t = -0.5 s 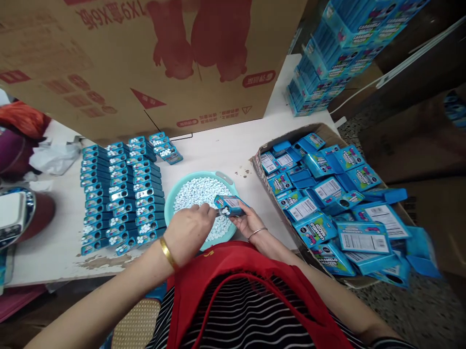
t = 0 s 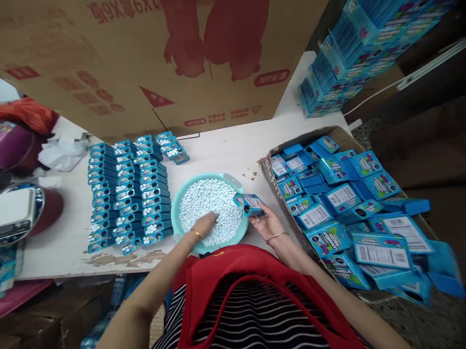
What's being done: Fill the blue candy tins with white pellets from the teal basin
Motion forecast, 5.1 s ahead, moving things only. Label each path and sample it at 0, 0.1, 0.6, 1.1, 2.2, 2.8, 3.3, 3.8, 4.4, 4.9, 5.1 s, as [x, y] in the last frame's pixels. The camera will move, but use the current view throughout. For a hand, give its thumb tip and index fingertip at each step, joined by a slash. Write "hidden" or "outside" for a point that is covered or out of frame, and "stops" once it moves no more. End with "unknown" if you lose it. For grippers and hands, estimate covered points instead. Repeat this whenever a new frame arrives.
metal scoop: [216, 217] [219, 217] [218, 219] [226, 223] [184, 156] [199, 180] [206, 187] [217, 222] [218, 215] [212, 209] [178, 199]
blue candy box: [248, 205] [249, 205] [245, 207] [234, 210] [184, 163] [179, 160] stops
blue candy box: hidden hidden hidden hidden hidden [315, 162] [295, 149] [269, 193] [234, 208] stops
left hand: [212, 222]/[217, 220] [218, 222]/[223, 217] [211, 226]/[216, 220] [206, 231]/[213, 232] [180, 164]/[178, 160] [193, 187]/[193, 184] [198, 196]/[202, 192] [214, 225]/[221, 219] [209, 222]/[216, 213] [200, 219]/[200, 213] [179, 209]/[172, 208]
right hand: [257, 202]/[258, 202] [258, 202]/[259, 202] [255, 204]/[255, 204] [244, 207]/[242, 207] [316, 165]/[337, 172] [307, 158]/[324, 161] [288, 155]/[305, 147] [269, 198]/[277, 185] [245, 215]/[235, 204] [240, 216]/[230, 204] [244, 216]/[236, 204]

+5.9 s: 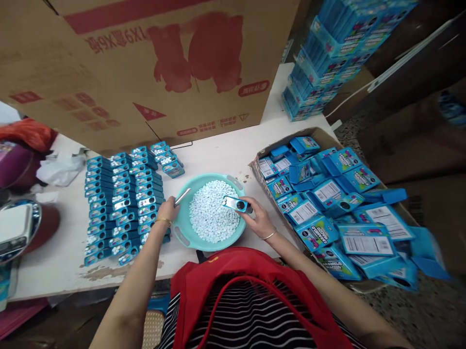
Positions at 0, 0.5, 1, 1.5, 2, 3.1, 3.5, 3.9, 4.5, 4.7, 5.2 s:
metal scoop: [182, 196] [228, 199] [197, 197] [216, 208] [211, 208] [210, 209] [216, 211] [213, 208] [199, 204] [211, 205] [214, 207]
blue candy box: [237, 205] [229, 209] [242, 200] [245, 197] [239, 200] [236, 200] [241, 198] [225, 207] [241, 199] [245, 197] [246, 198]
left hand: [179, 205]/[177, 203] [222, 209]/[222, 211] [194, 206]/[194, 202] [211, 214]/[217, 213] [204, 215]/[209, 208] [209, 215]/[211, 213] [210, 215]/[210, 211] [206, 214]/[209, 212] [194, 208]/[196, 207] [210, 210]/[212, 207] [209, 211]/[209, 207]
right hand: [240, 212]/[239, 200] [230, 216]/[226, 204] [244, 208]/[246, 195] [247, 205]/[249, 194] [245, 207]/[241, 196] [242, 207]/[237, 196] [244, 205]/[242, 194] [236, 213]/[226, 202] [243, 205]/[241, 195] [246, 204]/[247, 193] [248, 205]/[248, 194]

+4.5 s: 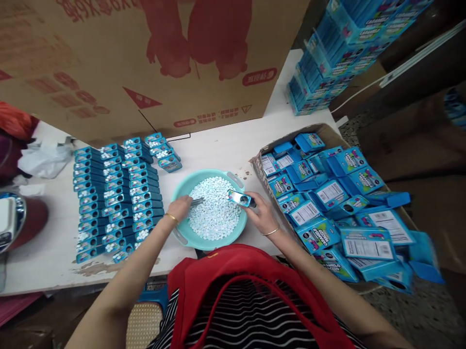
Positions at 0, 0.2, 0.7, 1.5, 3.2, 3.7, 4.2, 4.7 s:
metal scoop: [197, 202] [209, 203] [213, 206] [213, 202] [207, 197] [217, 211] [213, 214] [219, 210]
blue candy box: [241, 199] [246, 197] [247, 197] [221, 209] [171, 169] stops
blue candy box: hidden hidden hidden hidden hidden [256, 196] [232, 209] [232, 209]
left hand: [191, 206]/[194, 205] [207, 207]/[210, 204] [207, 211]/[208, 206] [204, 215]/[206, 205] [202, 204]/[208, 200] [211, 217]/[215, 210] [206, 219]/[211, 212] [205, 214]/[208, 215]
right hand: [244, 206]/[242, 195] [247, 205]/[248, 194] [249, 206]/[249, 194] [229, 214]/[224, 202] unknown

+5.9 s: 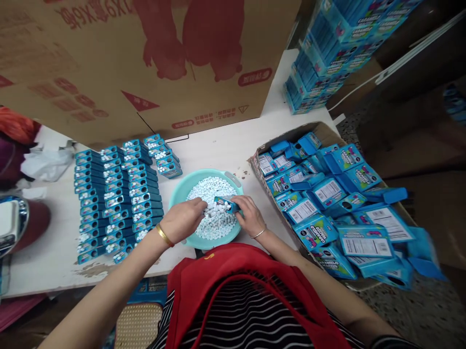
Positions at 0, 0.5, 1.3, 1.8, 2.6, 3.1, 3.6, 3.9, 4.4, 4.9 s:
metal scoop: [210, 207] [199, 196] [211, 206] [210, 195] [210, 208] [215, 203] [226, 205] [184, 188] [167, 174] [193, 199]
blue candy box: [226, 204] [232, 200] [233, 199] [231, 201] [238, 197] [225, 200] [226, 209] [188, 191] [169, 180] [172, 177]
blue candy box: hidden hidden hidden hidden hidden hidden hidden [309, 235] [285, 207] [251, 206]
left hand: [203, 213]/[205, 211] [191, 204]/[194, 202] [204, 212]/[209, 207] [196, 203]/[200, 203] [204, 215]/[207, 209] [201, 210]/[205, 214] [216, 210]/[218, 202] [181, 197]/[178, 192] [166, 182]/[163, 178] [187, 205]/[190, 204]
right hand: [238, 211]/[229, 201] [242, 208]/[235, 197] [244, 207]/[236, 196] [240, 208]/[232, 197] [246, 205]/[240, 195] [236, 208]/[228, 198] [258, 207]/[261, 189] [313, 238]/[298, 220] [283, 214]/[285, 197] [251, 208]/[254, 199]

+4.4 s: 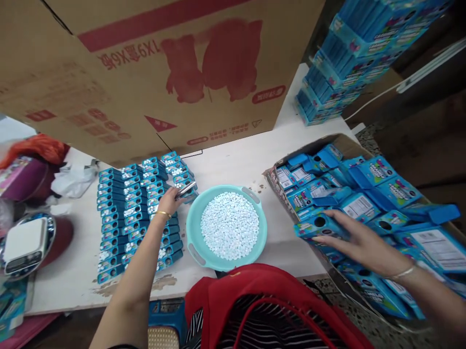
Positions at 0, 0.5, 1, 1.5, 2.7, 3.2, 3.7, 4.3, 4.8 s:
metal scoop: [186, 189] [211, 214] [237, 222] [238, 226] [236, 230] [244, 225] [219, 223] [236, 227] [248, 223]
blue candy box: [317, 227] [281, 224] [284, 223] [264, 229] [275, 220] [258, 230] [268, 218] [274, 219] [260, 228]
left hand: [184, 197]/[182, 193] [206, 220]/[208, 220] [233, 228]/[235, 222] [230, 233]/[233, 227] [230, 237]/[232, 232] [232, 234]/[239, 225] [213, 226]/[217, 225] [226, 234]/[232, 228] [237, 232]/[241, 228]
right hand: [317, 236]/[315, 215] [279, 228]/[280, 217] [280, 230]/[285, 218] [262, 230]/[254, 219] [273, 225]/[271, 215] [258, 231]/[250, 220] [270, 224]/[265, 214] [272, 224]/[268, 213] [259, 230]/[251, 218]

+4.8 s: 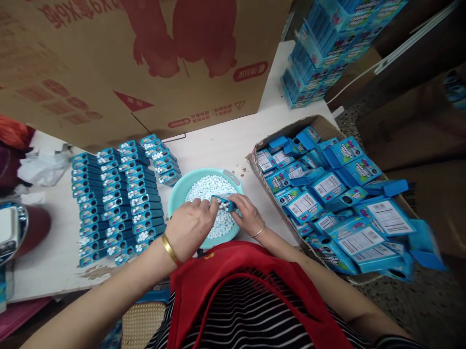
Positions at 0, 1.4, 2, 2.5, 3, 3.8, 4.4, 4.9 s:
metal scoop: [219, 203] [217, 208] [187, 189] [167, 176] [202, 199] [233, 214] [235, 204] [211, 206]
teal basin of white pellets: [205, 208] [205, 208] [204, 209] [223, 201] [233, 206] stops
blue candy box: [224, 204] [224, 207] [188, 189] [176, 178] [181, 184] stops
blue candy box: hidden hidden hidden hidden [339, 186] [267, 201] [241, 204] [249, 198]
left hand: [207, 211]/[213, 207] [203, 216]/[206, 216] [185, 202]/[184, 195] [168, 185]/[164, 182] [200, 205]/[203, 203] [229, 219]/[234, 213] [226, 209]/[229, 211] [203, 207]/[206, 210]
right hand: [234, 210]/[225, 199] [233, 212]/[225, 202] [223, 192]/[230, 175] [256, 204]/[262, 192] [331, 185]/[345, 177] [271, 211]/[273, 198] [251, 211]/[243, 199] [257, 207]/[253, 195]

